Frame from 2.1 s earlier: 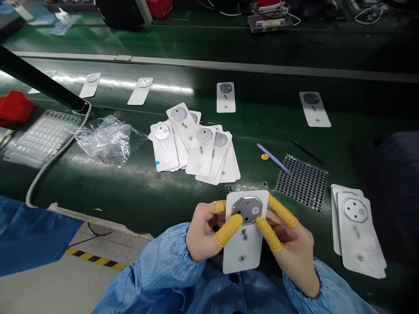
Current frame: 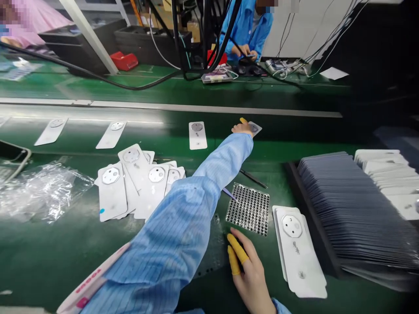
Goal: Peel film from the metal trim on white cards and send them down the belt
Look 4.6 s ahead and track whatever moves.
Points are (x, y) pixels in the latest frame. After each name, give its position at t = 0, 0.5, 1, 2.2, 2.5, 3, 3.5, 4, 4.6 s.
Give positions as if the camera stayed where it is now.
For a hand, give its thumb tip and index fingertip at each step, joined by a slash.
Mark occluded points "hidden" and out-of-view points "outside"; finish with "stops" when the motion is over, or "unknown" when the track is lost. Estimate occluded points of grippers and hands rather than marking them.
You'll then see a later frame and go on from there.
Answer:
white card with metal trim: (252, 130) (197, 169) (151, 281) (141, 290) (148, 280) (152, 278) (155, 272) (162, 268) (168, 265)
clear film sheet with black dots: (211, 247) (211, 247) (216, 243) (173, 258) (173, 258) (173, 258) (173, 258) (173, 258) (182, 263)
left hand: (252, 132)/(247, 128) (200, 169)/(200, 154) (180, 260)/(182, 256) (171, 291)/(166, 247) (172, 294)/(169, 248) (171, 300)/(162, 253) (174, 304)/(166, 252) unknown
right hand: (235, 255)/(232, 236) (225, 260)/(217, 248) (223, 256)/(223, 240) (180, 286)/(162, 273) (187, 292)/(166, 274) (186, 301)/(172, 273) (176, 307)/(170, 270) (207, 262)/(207, 236) (213, 251)/(204, 245)

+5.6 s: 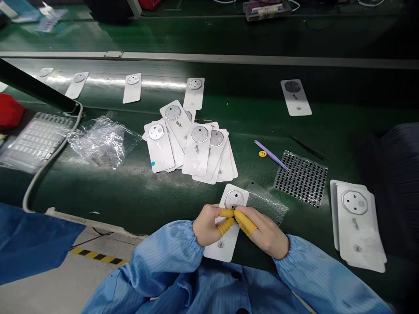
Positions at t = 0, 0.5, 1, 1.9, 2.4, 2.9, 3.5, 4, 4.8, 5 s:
white card with metal trim: (227, 222) (205, 219) (241, 222) (282, 226) (358, 226) (359, 232) stops
white card with metal trim: (296, 97) (296, 97) (296, 97) (296, 97) (296, 97) (269, 140) (223, 214) (230, 215) (210, 205) (225, 212)
clear film sheet with black dots: (263, 208) (267, 203) (267, 203) (267, 203) (267, 203) (267, 203) (264, 224) (264, 215) (253, 219) (253, 219)
left hand: (236, 221)/(244, 219) (213, 217)/(216, 198) (243, 235)/(247, 218) (273, 247)/(280, 209) (328, 90)/(324, 80) unknown
right hand: (246, 220)/(235, 209) (248, 211)/(243, 206) (257, 227)/(249, 210) (300, 221)/(307, 196) (367, 229)/(371, 211) (334, 240)/(338, 218) (273, 216)/(265, 205) (249, 213)/(237, 208) (244, 206)/(240, 199) (248, 216)/(241, 203)

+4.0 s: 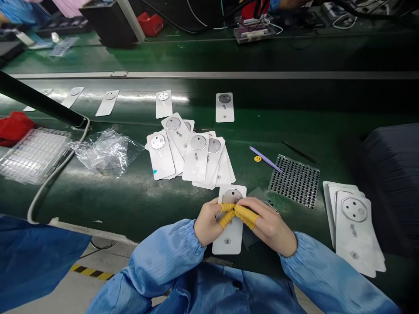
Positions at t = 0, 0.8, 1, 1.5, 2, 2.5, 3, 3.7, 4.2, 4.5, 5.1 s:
white card with metal trim: (230, 220) (210, 210) (224, 216) (238, 220) (247, 227) (245, 224) (240, 217) (211, 207) (244, 235) (252, 244) (229, 222)
clear film sheet with black dots: (258, 214) (249, 219) (249, 219) (249, 219) (249, 219) (249, 219) (249, 219) (253, 230) (262, 212) (266, 218) (265, 222)
left hand: (237, 213)/(243, 209) (211, 209)/(205, 184) (218, 219)/(201, 187) (235, 226)/(237, 210) (245, 235)/(245, 209) (246, 234)/(244, 208) (241, 221)/(232, 192) (225, 195)/(224, 176) (250, 213)/(254, 210) (255, 210)/(256, 211) (235, 209)/(233, 202)
right hand: (246, 215)/(235, 210) (242, 209)/(238, 202) (245, 217)/(237, 204) (246, 228)/(237, 215) (254, 234)/(249, 213) (249, 235)/(247, 210) (249, 225)/(244, 201) (269, 217)/(262, 208) (255, 212)/(248, 208) (262, 218)/(250, 203) (250, 205)/(245, 201)

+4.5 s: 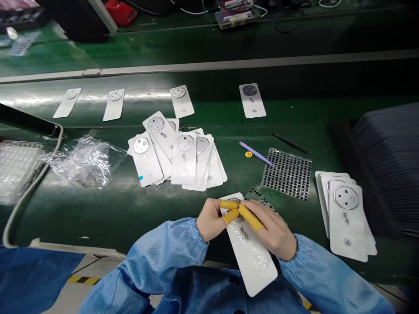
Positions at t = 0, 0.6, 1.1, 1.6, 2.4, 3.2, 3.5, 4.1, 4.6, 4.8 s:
white card with metal trim: (247, 242) (224, 222) (196, 216) (226, 228) (240, 237) (239, 233) (250, 232) (343, 211) (348, 213) (348, 213)
white card with metal trim: (252, 100) (252, 100) (252, 100) (252, 100) (252, 100) (252, 100) (252, 100) (252, 100) (322, 62) (229, 176)
clear film sheet with black dots: (257, 222) (255, 229) (231, 238) (231, 238) (231, 238) (231, 238) (231, 238) (231, 238) (273, 217) (288, 236)
left hand: (247, 211)/(249, 210) (227, 210)/(226, 202) (197, 209)/(188, 183) (224, 220)/(218, 194) (241, 243)/(246, 225) (236, 238)/(246, 233) (250, 234)/(250, 207) (297, 92)/(292, 76) (262, 82)/(277, 65) (237, 153)/(240, 153)
right hand: (255, 217)/(242, 203) (242, 204)/(238, 201) (246, 204)/(243, 199) (258, 192)/(253, 187) (251, 243)/(234, 228) (240, 253)/(232, 221) (243, 236)/(247, 205) (355, 225)/(359, 204) (274, 216)/(271, 208) (281, 222)/(273, 211)

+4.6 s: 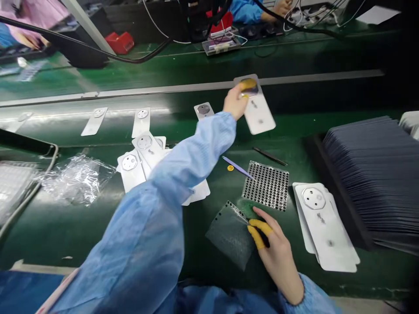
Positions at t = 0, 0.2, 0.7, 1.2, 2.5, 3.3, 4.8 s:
white card with metal trim: (255, 105) (196, 195) (196, 258) (201, 258) (203, 250) (208, 251) (211, 243)
clear film sheet with black dots: (232, 234) (231, 253) (200, 258) (208, 236) (212, 222) stops
left hand: (235, 106)/(246, 92) (209, 171)/(215, 171) (210, 240)/(211, 233) (213, 241)/(214, 232) (204, 255)/(205, 229) (202, 249)/(199, 227) (205, 256)/(192, 228)
right hand: (252, 230)/(249, 222) (254, 237)/(249, 226) (215, 234)/(208, 229) (218, 233)/(204, 229) (219, 257)/(197, 248) (216, 256)/(203, 235) (223, 257)/(204, 240)

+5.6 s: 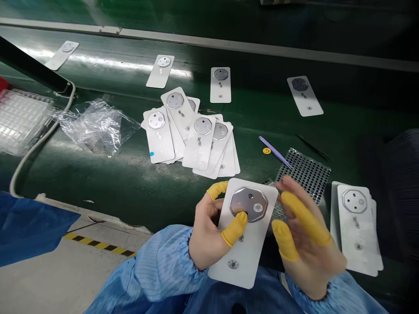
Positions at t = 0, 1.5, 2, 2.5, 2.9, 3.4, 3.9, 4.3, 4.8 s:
white card with metal trim: (242, 232) (271, 204) (263, 210) (257, 215) (193, 195) (224, 214) (224, 224) (222, 223) (205, 220)
white card with metal trim: (305, 96) (305, 96) (322, 79) (258, 109) (191, 140) stops
clear film sheet with black dots: (272, 218) (272, 218) (272, 218) (272, 218) (272, 218) (261, 209) (264, 199) (262, 200) (250, 199)
left hand: (252, 214)/(242, 188) (328, 81)/(323, 71) (334, 67)/(326, 50) unknown
right hand: (271, 221)/(283, 193) (292, 205)/(291, 185) unknown

